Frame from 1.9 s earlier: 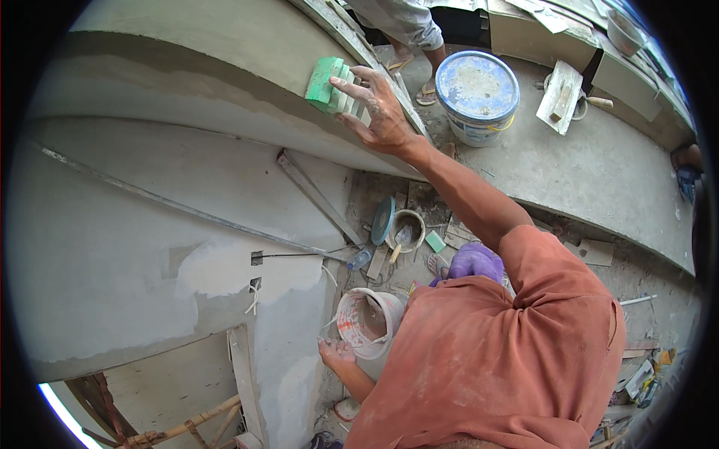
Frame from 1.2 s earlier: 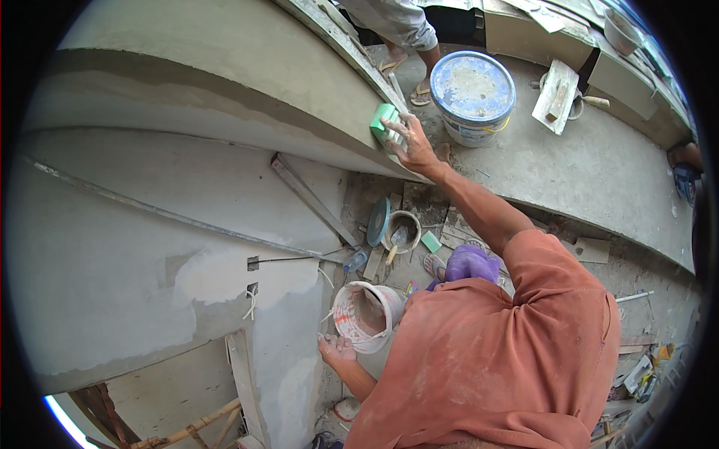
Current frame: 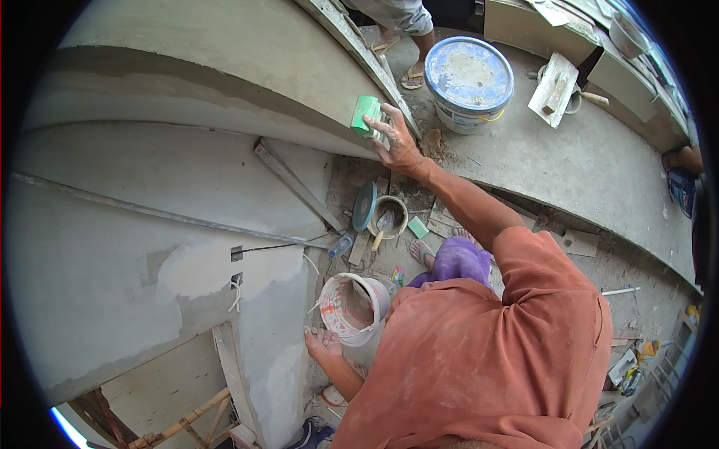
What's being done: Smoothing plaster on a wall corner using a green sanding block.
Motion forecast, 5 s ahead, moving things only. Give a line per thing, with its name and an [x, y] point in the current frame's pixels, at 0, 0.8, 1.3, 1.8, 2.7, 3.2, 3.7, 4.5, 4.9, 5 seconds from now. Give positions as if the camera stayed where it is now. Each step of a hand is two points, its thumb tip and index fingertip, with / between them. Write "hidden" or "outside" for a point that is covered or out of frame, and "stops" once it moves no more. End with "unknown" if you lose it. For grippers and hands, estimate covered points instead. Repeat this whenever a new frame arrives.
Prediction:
green sanding block: [367, 117] [275, 53] [276, 42] [322, 75] [290, 46] [372, 124] [371, 127] [372, 120] [384, 116] [404, 131]
small white bucket with red markings: [353, 308] [354, 305] [351, 305] [346, 300] [340, 313] [338, 318] [340, 315] [338, 308] [344, 303] [346, 298]
left hand: [300, 328]/[311, 334] [305, 325]/[315, 329] [304, 320]/[314, 326] [298, 318]/[309, 324] [288, 334]/[298, 338] [279, 342]/[289, 349] [282, 343]/[290, 350] [279, 331]/[288, 338] [284, 319]/[294, 328] [288, 310]/[298, 319]
right hand: [376, 142]/[370, 119] [304, 90]/[287, 50] [311, 73]/[294, 35] [343, 104]/[337, 67] [313, 86]/[304, 42] [379, 149]/[381, 120] [372, 150]/[368, 124] [371, 142]/[372, 118] [387, 135]/[388, 115] [401, 143]/[400, 124]

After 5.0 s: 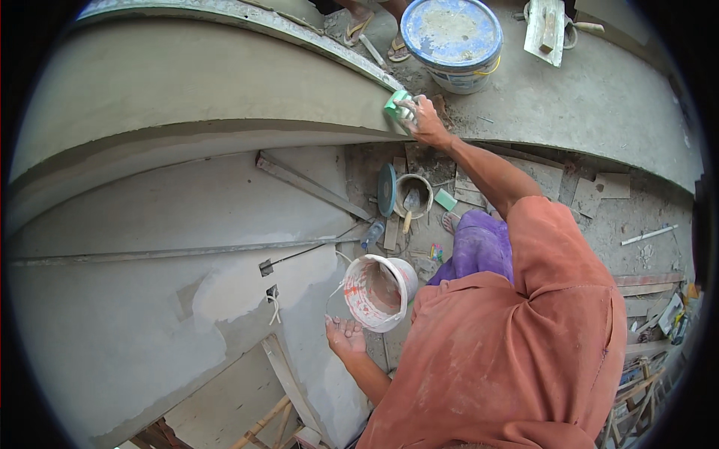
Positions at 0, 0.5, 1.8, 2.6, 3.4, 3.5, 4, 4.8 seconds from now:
green sanding block: [399, 107] hidden [476, 143] [343, 117] [345, 107] [380, 100] [382, 103] [359, 95]
small white bucket with red markings: [379, 292] [384, 262] [383, 293] [407, 316] [400, 311] stops
left hand: [322, 315]/[335, 322] [341, 273]/[356, 283] [340, 310]/[351, 315] [361, 348]/[370, 353] [352, 346]/[362, 349] [352, 343]/[362, 347] [350, 350]/[360, 354] [352, 342]/[362, 347]
right hand: [399, 119]/[393, 99] [393, 251]/[375, 243] [471, 148]/[480, 125] [366, 136]/[345, 118] [366, 130]/[348, 110] [387, 123]/[370, 104] [387, 128]/[372, 109] [367, 124]/[350, 101]

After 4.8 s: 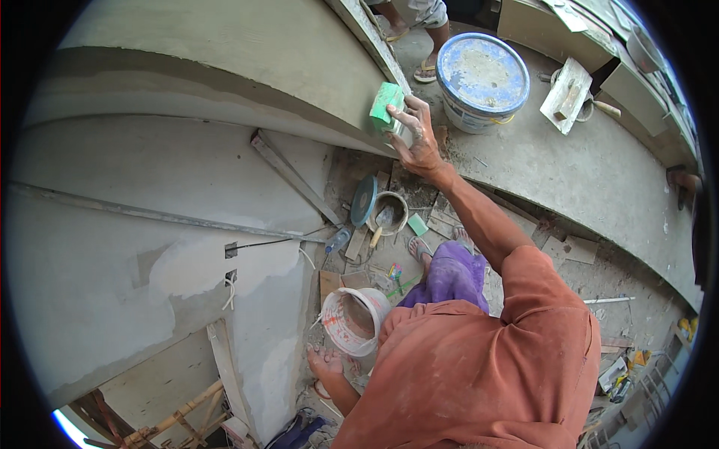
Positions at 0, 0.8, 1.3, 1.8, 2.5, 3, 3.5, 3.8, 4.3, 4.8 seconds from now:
green sanding block: [388, 107] [410, 119] [385, 104] [370, 86] [310, 81] [318, 83] [397, 123] [392, 126] [404, 130] [387, 124]
left hand: [305, 344]/[314, 351] [303, 344]/[312, 348] [305, 342]/[314, 347] [304, 336]/[314, 342] [302, 327]/[311, 332] [300, 334]/[309, 339] [293, 343]/[302, 349] [294, 344]/[303, 351] [292, 334]/[301, 342] [291, 336]/[301, 344]
right hand: [384, 137]/[379, 110] [400, 133]/[396, 108] [383, 126]/[377, 96] [374, 114]/[362, 82] [336, 122]/[317, 84] [343, 124]/[327, 92] [395, 141]/[395, 118] [390, 147]/[388, 125] [400, 144]/[398, 122] [387, 144]/[386, 120]

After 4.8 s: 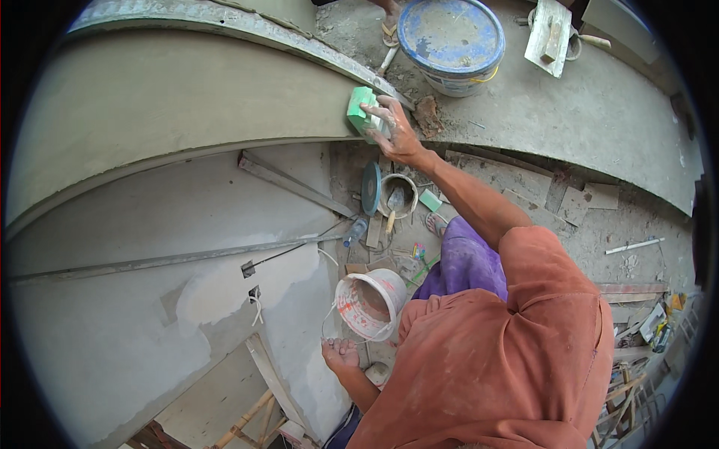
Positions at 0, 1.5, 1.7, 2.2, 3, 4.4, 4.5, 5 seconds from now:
green sanding block: [363, 112] [403, 167] [365, 155] [345, 129] [329, 144] [325, 144] [322, 130] [318, 137]
small white bucket with red markings: [370, 303] [363, 299] [352, 286] [324, 275] stops
left hand: [319, 337]/[329, 343] [312, 321]/[321, 328] [306, 300]/[315, 308] [287, 290]/[293, 299] [292, 287]/[296, 297] stops
right hand: [369, 132]/[360, 109] [398, 175]/[424, 148] [356, 170]/[381, 147] [335, 138]/[355, 139] [331, 150]/[340, 145] [322, 148]/[328, 154] [315, 136]/[325, 150] [314, 144]/[321, 143]

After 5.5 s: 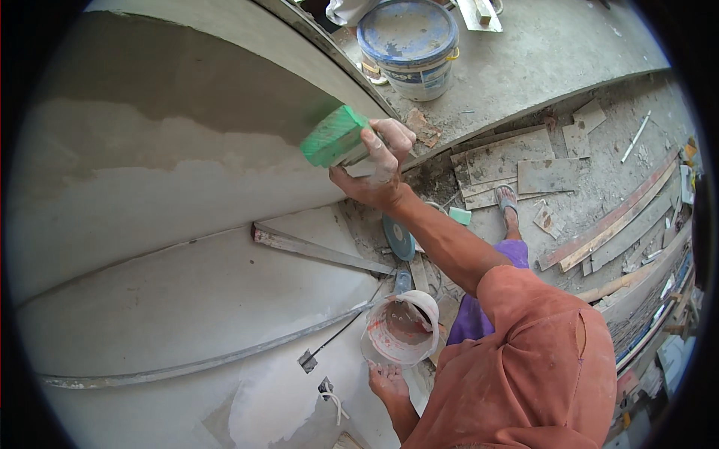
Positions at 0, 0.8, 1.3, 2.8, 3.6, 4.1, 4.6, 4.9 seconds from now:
green sanding block: [337, 139] [356, 161] [341, 170] [329, 155] [342, 143] [390, 281] [406, 241] [404, 242]
small white bucket with red markings: [402, 328] [404, 329] [401, 325] [403, 327] [401, 325] [402, 317] [434, 289] [461, 290]
left hand: [368, 361]/[377, 369] [367, 359]/[375, 368] [364, 354]/[373, 364] [363, 353]/[373, 361] [364, 353]/[372, 361] [373, 319]/[383, 329] [395, 291]/[409, 305] [416, 277]/[430, 293]
right hand: [336, 161]/[356, 133] [359, 176]/[362, 150] [348, 183]/[352, 159] [337, 169]/[343, 140] [349, 161]/[360, 138] [408, 296]/[382, 273] [423, 257]/[412, 242] [443, 255]/[431, 241]

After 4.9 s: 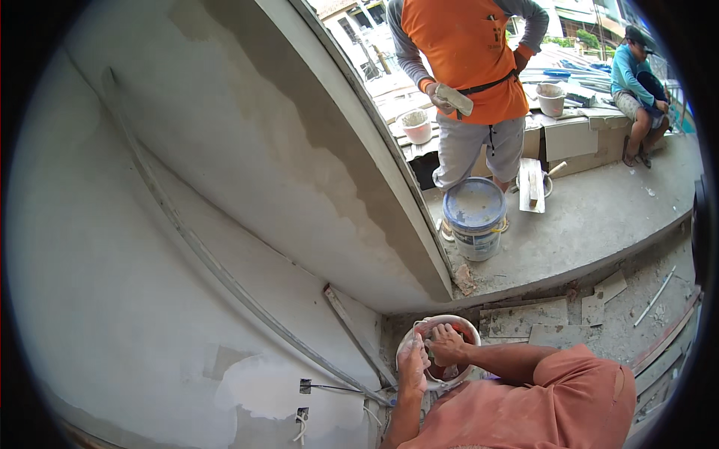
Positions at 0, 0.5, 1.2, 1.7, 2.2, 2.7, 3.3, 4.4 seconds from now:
green sanding block: [417, 334] [413, 321] [404, 218] [378, 236] [376, 226] [379, 215] [382, 167] [374, 207]
small white bucket with red markings: [439, 351] [413, 354] [376, 358] [380, 357] [379, 361] stops
left hand: [415, 333]/[420, 346] [378, 337]/[386, 346] [338, 352]/[344, 360] stops
right hand: [440, 357]/[435, 345] [413, 331]/[419, 301] [393, 231]/[422, 213] [376, 247]/[385, 223] [373, 237]/[384, 212] [376, 229]/[391, 208] [371, 190]/[400, 166] [369, 228]/[383, 201]

